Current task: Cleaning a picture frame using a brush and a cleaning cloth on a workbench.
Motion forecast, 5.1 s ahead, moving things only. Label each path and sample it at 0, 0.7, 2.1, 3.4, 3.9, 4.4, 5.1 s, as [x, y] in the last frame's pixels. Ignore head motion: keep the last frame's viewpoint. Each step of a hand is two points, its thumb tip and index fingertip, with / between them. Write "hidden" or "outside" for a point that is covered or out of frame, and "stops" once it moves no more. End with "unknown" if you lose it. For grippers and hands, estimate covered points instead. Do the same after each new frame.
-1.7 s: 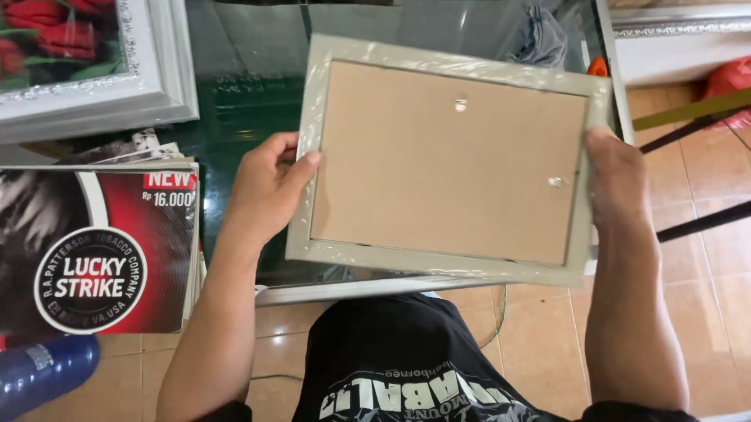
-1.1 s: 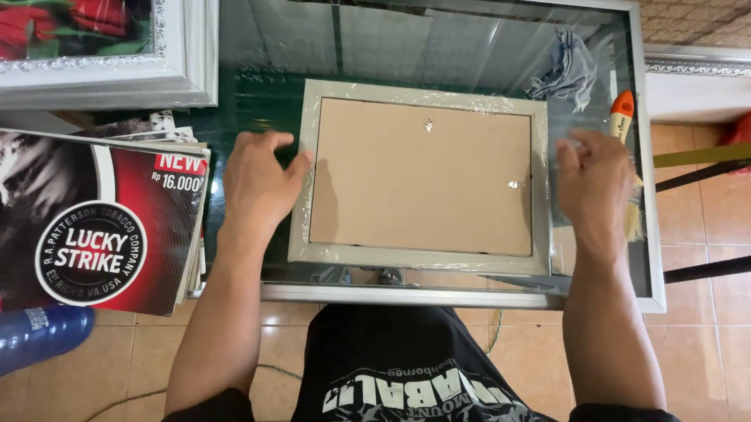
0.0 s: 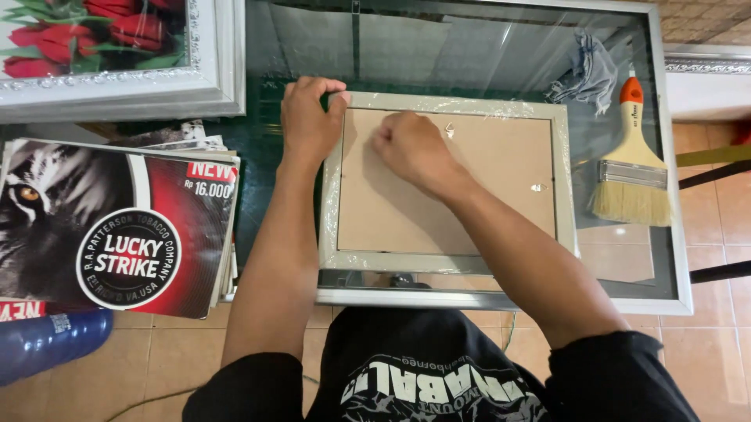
right hand: [383, 141]/[391, 149] [347, 215]/[367, 237] [500, 136]/[481, 125] [578, 252]/[541, 261] [559, 163]/[546, 134] [406, 149]/[388, 134] [513, 133]/[506, 133]

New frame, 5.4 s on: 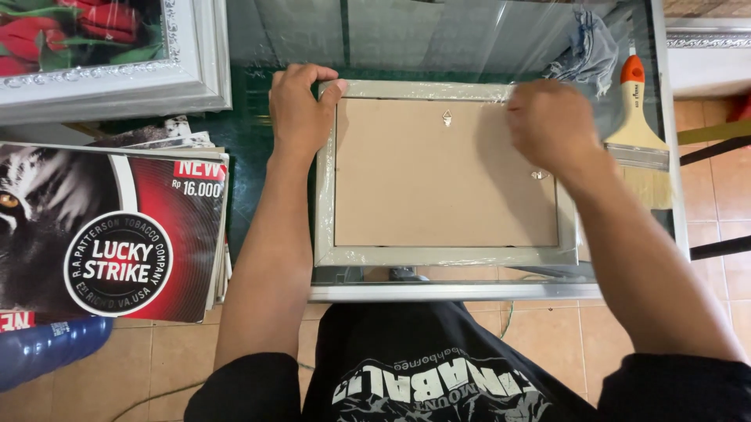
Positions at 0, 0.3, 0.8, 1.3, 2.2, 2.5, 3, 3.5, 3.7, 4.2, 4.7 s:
right hand: [514, 113]/[516, 115] [358, 107]/[343, 97] [516, 109]/[521, 116] [554, 153]/[559, 154] [358, 104]/[369, 106] [350, 175]/[360, 183] [427, 225]/[438, 228] [541, 223]/[555, 237] [416, 151]/[420, 152] [358, 207]/[361, 209] [365, 106]/[368, 110]

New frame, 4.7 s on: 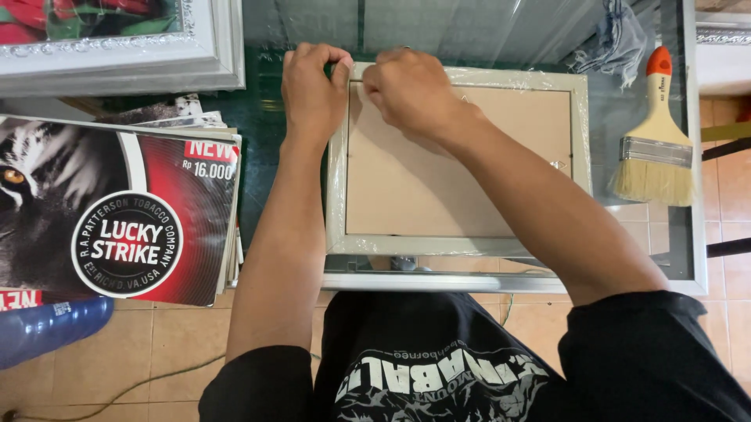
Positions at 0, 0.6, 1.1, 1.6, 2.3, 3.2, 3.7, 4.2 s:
left hand: [343, 66]/[344, 65] [344, 67]/[346, 66] [344, 67]/[344, 69] [344, 68]/[344, 69] [341, 66]/[342, 68] [342, 70]/[344, 68] [374, 86]/[375, 77] [387, 85]/[373, 83]
right hand: [380, 91]/[383, 95] [534, 103]/[537, 100] [570, 137]/[575, 142] [572, 207]/[576, 208] [450, 222]/[454, 220] [384, 93]/[383, 82] [539, 101]/[543, 94] [538, 101]/[540, 93]

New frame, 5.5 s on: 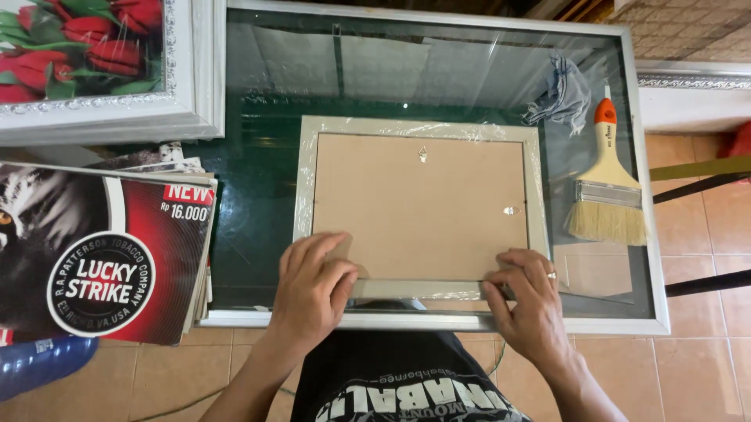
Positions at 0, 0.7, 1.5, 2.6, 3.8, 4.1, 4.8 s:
brown backing board: [420, 207] [420, 207] [429, 203] [436, 60] [414, 64] stops
clear plastic film: hidden hidden hidden [421, 204] [421, 204] [419, 203] [422, 137]
left hand: [355, 274]/[351, 270] [345, 256]/[343, 254] [318, 198]/[309, 191] [327, 90]/[311, 83] [327, 105]/[327, 97] [368, 113]/[372, 98] [457, 199]/[474, 176]
right hand: [488, 285]/[493, 281] [497, 265]/[497, 259] [536, 198]/[539, 192] [507, 105]/[520, 95] [483, 116]/[494, 101] [464, 175]/[460, 154] [467, 158]/[459, 157]

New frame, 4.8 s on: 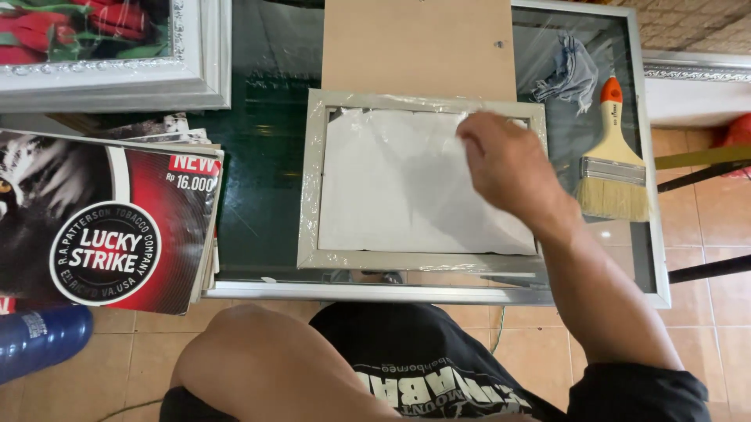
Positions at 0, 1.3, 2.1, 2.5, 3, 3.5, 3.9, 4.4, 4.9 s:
clear plastic film: [420, 117] [411, 61] stops
white paper sheet: [425, 183] [425, 183] [402, 196] [421, 226] [531, 353] [494, 368] [461, 320] hidden hidden
left hand: [458, 170]/[475, 145] [357, 103]/[340, 76] [369, 122]/[337, 69] [366, 107]/[338, 77] [347, 112]/[340, 86] [341, 104]/[338, 86] [338, 99]/[334, 82] [318, 87]/[319, 70] [326, 88]/[324, 72]
right hand: [465, 137]/[457, 136] [464, 128]/[483, 97] [421, 196]/[424, 156] [485, 200]/[499, 145] [615, 377]/[624, 381] [521, 384]/[520, 387] [491, 304]/[487, 302] [538, 309]/[537, 307] [674, 234]/[676, 218]

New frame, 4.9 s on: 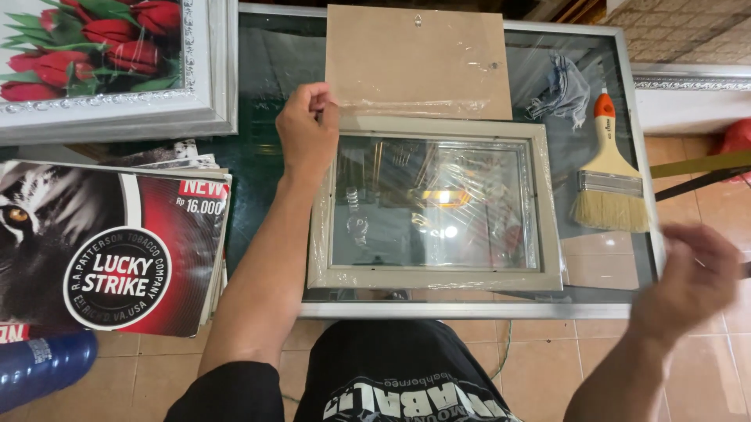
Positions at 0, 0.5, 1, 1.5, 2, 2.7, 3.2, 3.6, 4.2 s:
wide paintbrush with orange-tipped handle: [609, 163] [609, 163] [605, 158] [636, 137] [435, 141] [537, 157] [464, 186] [509, 197] [594, 223]
left hand: [332, 110]/[330, 95] [373, 133]/[361, 128] [328, 118]/[318, 111] [330, 120]/[320, 113] [326, 120]/[322, 116] stops
right hand: [679, 253]/[681, 237] [493, 137]/[501, 127] [584, 160]/[626, 157] [594, 153]/[651, 142] [402, 195]/[431, 127] [521, 198]/[536, 115] [450, 234]/[452, 173] [478, 235]/[496, 182] [570, 264]/[567, 222]

